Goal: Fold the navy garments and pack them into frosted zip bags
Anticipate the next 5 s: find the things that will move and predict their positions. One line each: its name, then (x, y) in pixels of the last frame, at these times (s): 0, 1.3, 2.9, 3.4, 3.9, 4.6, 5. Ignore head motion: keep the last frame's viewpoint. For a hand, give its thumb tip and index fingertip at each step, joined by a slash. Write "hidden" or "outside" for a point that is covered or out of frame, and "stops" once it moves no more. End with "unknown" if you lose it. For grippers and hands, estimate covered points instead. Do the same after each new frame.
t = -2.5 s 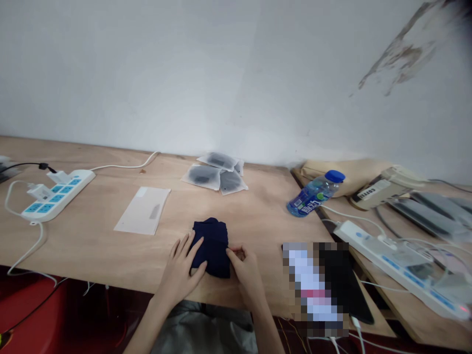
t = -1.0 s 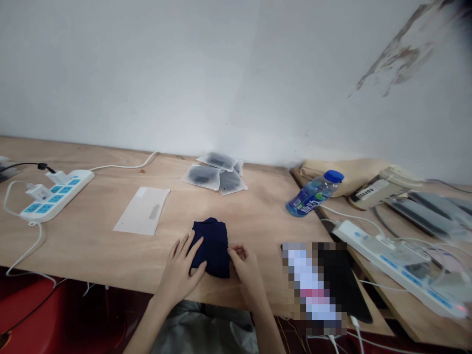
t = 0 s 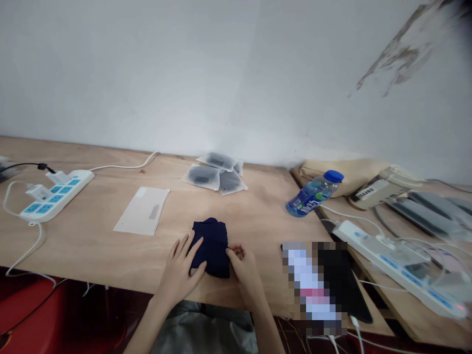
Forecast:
folded navy garment: (212, 247) (212, 248) (208, 249) (214, 258) (213, 249) (212, 239) (214, 233)
frosted zip bag: (142, 210) (142, 210) (163, 203) (198, 213) (194, 215) (198, 211) (197, 211)
left hand: (201, 261)/(203, 238) (201, 261)/(203, 237) (160, 213)/(163, 210) (191, 229)/(200, 221) (187, 242)/(200, 224) stops
right hand: (229, 248)/(229, 248) (231, 243)/(232, 246) (215, 243)/(212, 234) (224, 246)/(213, 238) unknown

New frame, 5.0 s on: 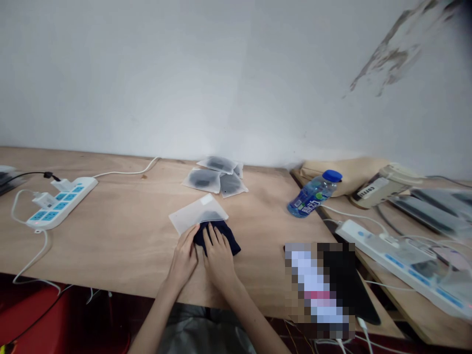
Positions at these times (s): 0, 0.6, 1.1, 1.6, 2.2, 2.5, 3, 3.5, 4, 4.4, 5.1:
folded navy garment: (216, 236) (214, 232) (208, 231) (199, 219) (201, 225) (200, 230) (198, 226) (202, 225) (195, 226) (195, 225) (211, 226)
frosted zip bag: (198, 214) (196, 215) (194, 215) (189, 212) (195, 219) (194, 219) (194, 226) (198, 226) (194, 225) (193, 225) (211, 226)
left hand: (191, 244)/(200, 225) (193, 247)/(202, 227) (190, 240)/(195, 222) (188, 239)/(194, 222) (193, 251)/(201, 233) (187, 248)/(190, 229) (187, 263)/(198, 236) (188, 262)/(201, 237) (174, 251)/(174, 231) (217, 246)/(223, 240) (195, 245)/(202, 241)
right hand: (205, 245)/(203, 227) (195, 240)/(197, 225) (206, 252)/(202, 234) (195, 238)/(192, 223) (213, 260)/(200, 233) (224, 268)/(205, 241) (215, 275)/(201, 242) (200, 264)/(191, 249) (231, 254)/(218, 236) (228, 244)/(218, 237) (246, 245)/(236, 241)

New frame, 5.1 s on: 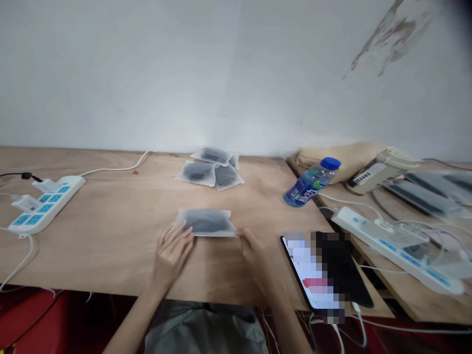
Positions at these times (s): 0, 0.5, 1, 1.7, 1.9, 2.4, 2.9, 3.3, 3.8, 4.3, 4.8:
folded navy garment: (206, 221) (213, 220) (214, 220) (214, 210) (216, 204) (216, 196) (217, 198) (215, 195) (217, 196) (219, 193) (219, 192)
frosted zip bag: (205, 222) (213, 222) (215, 224) (214, 213) (216, 206) (216, 198) (217, 199) (216, 198) (216, 198) (218, 195) (217, 194)
left hand: (190, 242)/(197, 237) (210, 229)/(213, 211) (213, 226)/(213, 210) (214, 213)/(213, 201) (215, 207)/(215, 194) (216, 196)/(216, 186) (219, 201)/(216, 193) (215, 207)/(215, 195) (216, 208)/(216, 195) (216, 200)/(219, 195) (218, 201)/(220, 195)
right hand: (243, 238)/(232, 235) (218, 228)/(210, 212) (219, 227)/(211, 211) (218, 213)/(213, 201) (218, 205)/(215, 193) (218, 196)/(216, 185) (223, 201)/(219, 191) (220, 205)/(219, 194) (220, 205)/(218, 194) (219, 201)/(218, 193) (222, 199)/(219, 194)

